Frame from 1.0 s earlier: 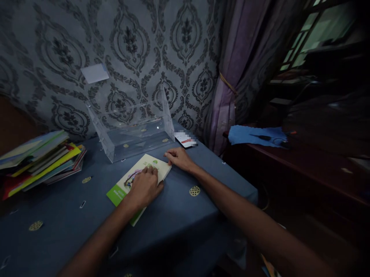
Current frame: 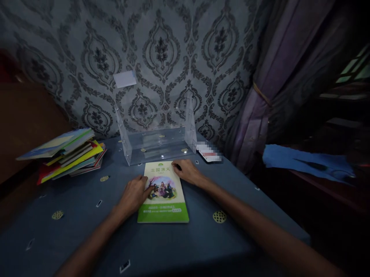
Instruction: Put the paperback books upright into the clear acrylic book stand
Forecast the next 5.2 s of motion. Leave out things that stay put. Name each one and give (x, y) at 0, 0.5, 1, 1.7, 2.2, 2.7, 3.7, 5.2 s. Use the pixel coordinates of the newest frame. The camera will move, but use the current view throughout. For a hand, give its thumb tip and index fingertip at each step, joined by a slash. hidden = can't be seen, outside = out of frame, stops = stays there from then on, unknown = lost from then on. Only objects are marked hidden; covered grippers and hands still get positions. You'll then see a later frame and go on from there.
green and cream paperback book: (162, 189) (163, 188) (162, 188) (162, 187) (163, 188) (162, 189) (149, 182) (148, 189)
left hand: (151, 185)/(148, 185) (152, 185)/(147, 183) (151, 185)/(147, 183) (150, 188)/(151, 185) (151, 179)/(151, 174) (152, 165)/(152, 166) (173, 186)/(170, 185) (138, 193)/(142, 183)
right hand: (175, 167)/(171, 168) (177, 179)/(171, 175) (179, 221)/(174, 216) (185, 218)/(180, 214) (181, 190)/(176, 184) (178, 176)/(176, 166) (181, 171)/(177, 170) (176, 178)/(174, 178)

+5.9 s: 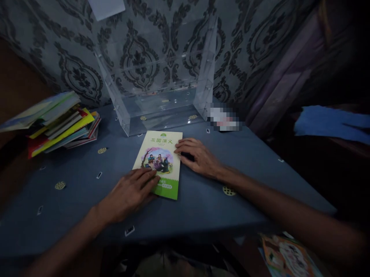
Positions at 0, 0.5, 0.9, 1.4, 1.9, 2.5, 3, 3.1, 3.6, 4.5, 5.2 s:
green and cream paperback book: (158, 161) (158, 161) (158, 162) (157, 161) (161, 163) (166, 140) (150, 170) (148, 173) (150, 170) (151, 166) (152, 167)
left hand: (155, 193)/(161, 179) (153, 190)/(159, 183) (156, 194)/(159, 185) (140, 163)/(142, 155) (147, 150)/(147, 148) (129, 155)/(139, 145) (138, 166)/(146, 158) (141, 163)/(148, 154) (175, 164)/(169, 157) (169, 155)/(170, 158) (153, 185)/(156, 168)
right hand: (179, 155)/(173, 154) (172, 172)/(169, 174) (168, 189)/(166, 186) (174, 158)/(171, 148) (176, 155)/(173, 142) (181, 135)/(175, 133) (177, 167)/(169, 170) (174, 179)/(165, 182) (190, 131)/(183, 128) (191, 136)/(184, 129) (182, 150)/(173, 145)

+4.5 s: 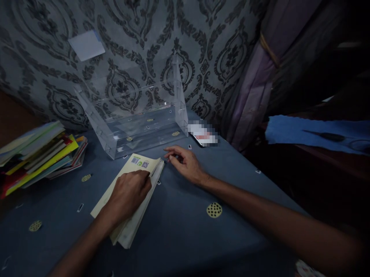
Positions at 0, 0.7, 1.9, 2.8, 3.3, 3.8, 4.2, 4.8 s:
green and cream paperback book: (129, 194) (131, 194) (106, 213) (106, 213) (106, 213) (106, 213) (122, 206) (124, 204)
left hand: (149, 178)/(151, 180) (133, 215)/(138, 193) unknown
right hand: (170, 157)/(163, 150) (162, 171)/(155, 167) (44, 140)/(30, 133) unknown

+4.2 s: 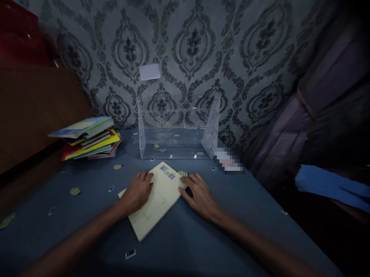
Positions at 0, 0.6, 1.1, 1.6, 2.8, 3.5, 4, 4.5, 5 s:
green and cream paperback book: (153, 197) (153, 197) (156, 193) (155, 197) (161, 203) (161, 201) (162, 206) (163, 200) (163, 201)
left hand: (150, 182)/(153, 178) (159, 178)/(167, 172) (181, 205)/(190, 194) (151, 205)/(155, 189) (140, 209)/(142, 208) (152, 182)/(158, 177) (148, 228)/(158, 218) (179, 186)/(185, 180) (175, 254)/(191, 247)
right hand: (181, 188)/(179, 187) (171, 172)/(164, 170) (178, 179)/(170, 172) (178, 182)/(172, 173) (183, 190)/(178, 182) (183, 190)/(177, 181) (182, 189)/(177, 180) (190, 183)/(180, 175) (188, 185)/(181, 178)

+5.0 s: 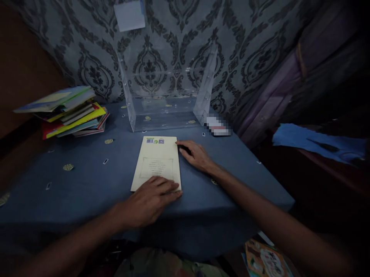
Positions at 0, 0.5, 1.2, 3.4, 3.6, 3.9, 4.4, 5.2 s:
green and cream paperback book: (157, 163) (158, 164) (159, 164) (168, 150) (167, 155) (167, 157) (167, 158) (166, 155)
left hand: (170, 201)/(184, 195) (151, 193)/(155, 176) (150, 189)/(157, 182) (153, 133)/(155, 137) (150, 141)/(149, 142) (149, 139)/(153, 136) (151, 139)/(154, 135) (154, 174)/(152, 154)
right hand: (181, 150)/(174, 144) (179, 163)/(169, 157) (183, 169)/(172, 169) (179, 138)/(185, 146) (178, 144)/(184, 149) (156, 143)/(152, 138) (177, 138)/(170, 133) (182, 181)/(177, 158)

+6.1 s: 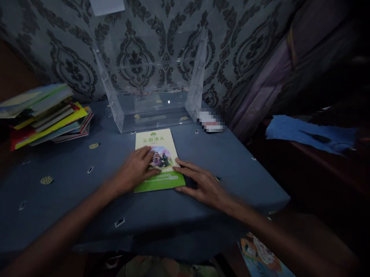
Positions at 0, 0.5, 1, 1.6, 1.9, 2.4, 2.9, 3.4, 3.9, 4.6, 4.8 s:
green and cream paperback book: (157, 158) (156, 157) (156, 158) (155, 164) (156, 160) (141, 161) (137, 160) stops
left hand: (160, 169)/(156, 153) (168, 183)/(168, 166) (170, 190)/(169, 168) (146, 150)/(143, 139) (140, 141)/(136, 134) (138, 136)/(141, 135) (164, 157)/(160, 153) (161, 151)/(157, 156) (162, 153)/(158, 156) (127, 195)/(138, 173) (126, 194)/(136, 177)
right hand: (177, 188)/(170, 168) (183, 158)/(175, 153) (174, 140)/(168, 134) (160, 153)/(167, 135) (159, 154)/(166, 135) (174, 137)/(172, 129) (177, 137)/(171, 132) (177, 137)/(172, 131) (176, 137)/(170, 132) (171, 147)/(166, 146) (169, 149)/(165, 147)

